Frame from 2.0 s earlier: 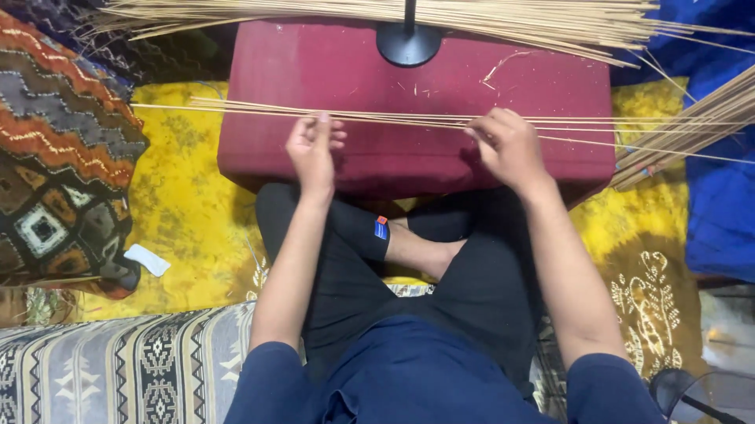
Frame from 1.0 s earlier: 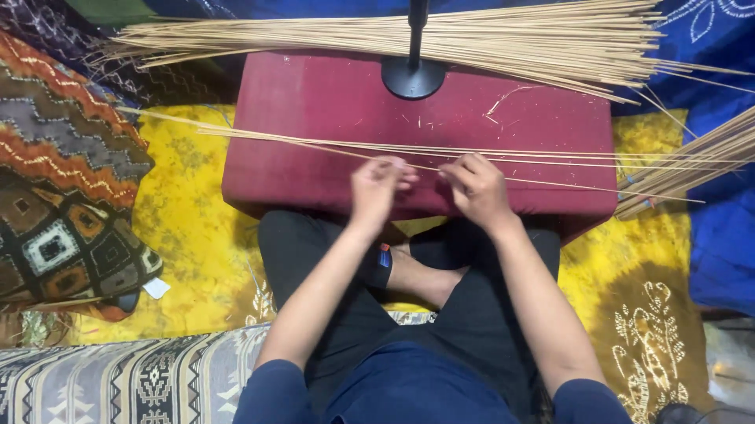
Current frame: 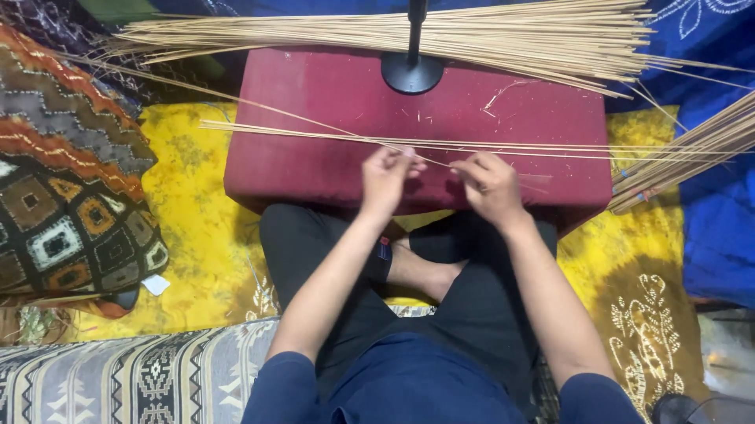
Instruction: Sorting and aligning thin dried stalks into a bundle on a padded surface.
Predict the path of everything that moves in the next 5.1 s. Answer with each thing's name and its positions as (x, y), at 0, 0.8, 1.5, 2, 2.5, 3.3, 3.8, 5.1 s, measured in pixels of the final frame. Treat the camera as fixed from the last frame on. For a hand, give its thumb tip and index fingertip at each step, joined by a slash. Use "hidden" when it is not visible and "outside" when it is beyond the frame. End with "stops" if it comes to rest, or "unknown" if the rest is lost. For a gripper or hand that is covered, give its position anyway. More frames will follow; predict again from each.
single thin dried stalk: (289, 115) (266, 125) (331, 147) (382, 151) (472, 168) (459, 159) (445, 144) hidden
small bunch of dried stalks: (470, 145) (470, 145) (470, 145) (470, 145) (470, 145) (470, 145) (449, 149) (480, 127)
left hand: (414, 150)/(412, 151) (336, 129)/(339, 132) (381, 153)/(383, 153) (326, 137)/(331, 142) (320, 137)/(324, 138) (309, 143)/(311, 142) (258, 124)/(241, 130) (324, 125)/(341, 119)
right hand: (458, 167)/(453, 170) (536, 168)/(531, 171) (503, 177)/(491, 166) (528, 179)/(523, 175) (509, 177)/(491, 174) (482, 161)/(470, 161) (467, 148)/(466, 143) (569, 154)/(574, 139)

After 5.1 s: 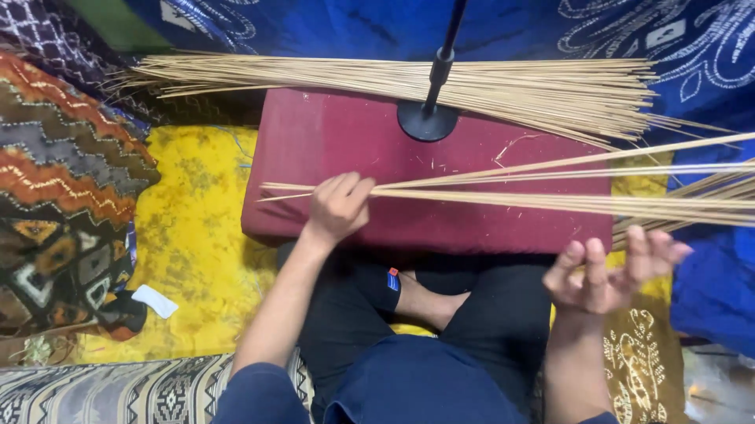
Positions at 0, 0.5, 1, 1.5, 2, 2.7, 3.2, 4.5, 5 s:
small bunch of dried stalks: (495, 188) (473, 83) (532, 74) (547, 70) (484, 51) (418, 42) (298, 100) (308, 172) (356, 211)
left hand: (352, 191)/(369, 186) (465, 162)/(478, 186) (462, 175)/(468, 203) (449, 180)/(453, 207) (449, 152)/(459, 187) (444, 105)/(456, 114) (265, 79)/(299, 102) (352, 171)/(368, 182) (247, 185)/(275, 201)
right hand: (584, 243)/(591, 239) (446, 210)/(440, 196) (438, 181)/(435, 181) (463, 209)/(466, 213) (430, 191)/(440, 202) (418, 193)/(436, 212) (488, 226)/(475, 219) (527, 221)/(542, 237) (602, 233)/(608, 259)

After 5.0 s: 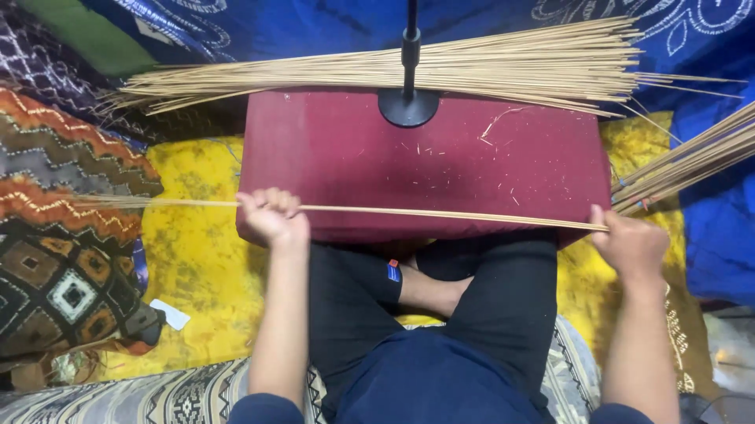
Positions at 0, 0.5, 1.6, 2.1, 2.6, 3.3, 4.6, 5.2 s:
small bunch of dried stalks: (348, 210) (377, 209) (213, 182) (185, 164) (366, 62) (548, 198) (472, 196) (480, 196)
left hand: (236, 194)/(264, 208) (175, 225)/(203, 219) (369, 238)/(411, 238) (374, 216)/(408, 227) (356, 165)/(376, 181) (431, 204)/(417, 203) (344, 201)/(327, 199) (343, 202)/(329, 200)
right hand: (601, 206)/(611, 232) (648, 201)/(651, 225) (443, 247)/(456, 261) (435, 249)/(435, 213) (462, 230)/(467, 198) (467, 211)/(449, 194) (518, 195)/(522, 203) (507, 195)/(524, 200)

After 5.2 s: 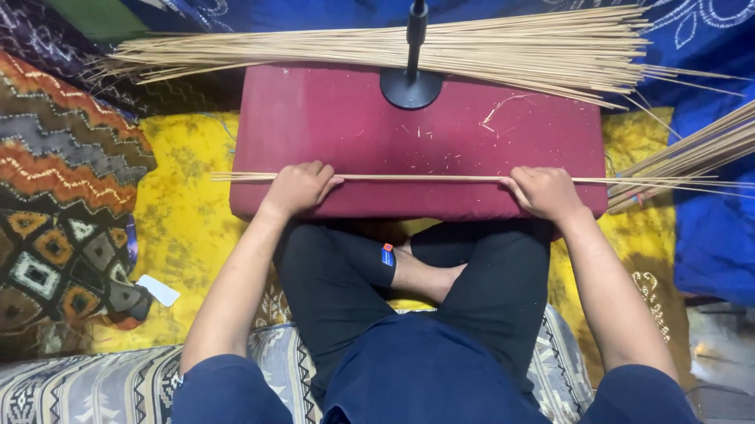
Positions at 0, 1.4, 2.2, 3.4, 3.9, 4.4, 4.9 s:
small bunch of dried stalks: (478, 179) (473, 189) (428, 180) (465, 189) (473, 184) stops
left hand: (339, 180)/(324, 178) (283, 184)/(265, 188) (277, 182)/(266, 185) (280, 184)/(264, 187) (283, 184)/(264, 189) (281, 183)/(264, 182) (331, 191)/(316, 170)
right hand: (504, 180)/(521, 186) (392, 198)/(413, 191) (304, 193)/(299, 184) (475, 195)/(473, 192) (551, 187)/(565, 194) (534, 179)/(539, 168) (440, 184)/(438, 161)

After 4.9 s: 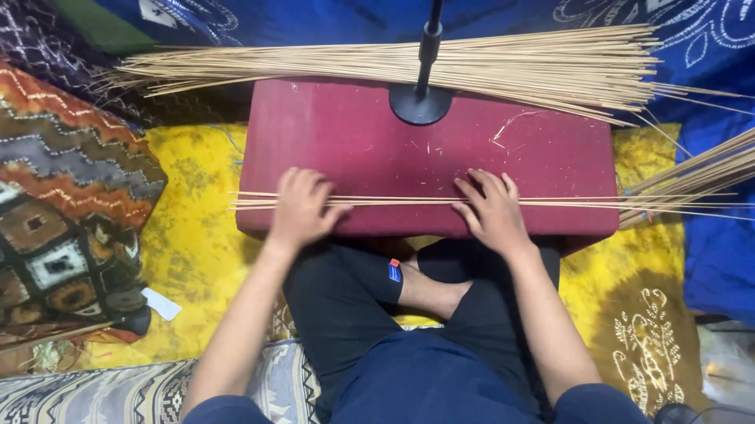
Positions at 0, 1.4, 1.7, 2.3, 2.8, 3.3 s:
small bunch of dried stalks: (493, 201) (483, 203) stops
left hand: (347, 209)/(331, 188) (420, 198)/(387, 151) (418, 194)/(396, 159) (413, 190)/(398, 156) stops
right hand: (457, 204)/(456, 181) (436, 198)/(465, 143) (439, 196)/(446, 162) (536, 102)/(532, 84) (540, 106)/(535, 75) (551, 79)/(539, 70)

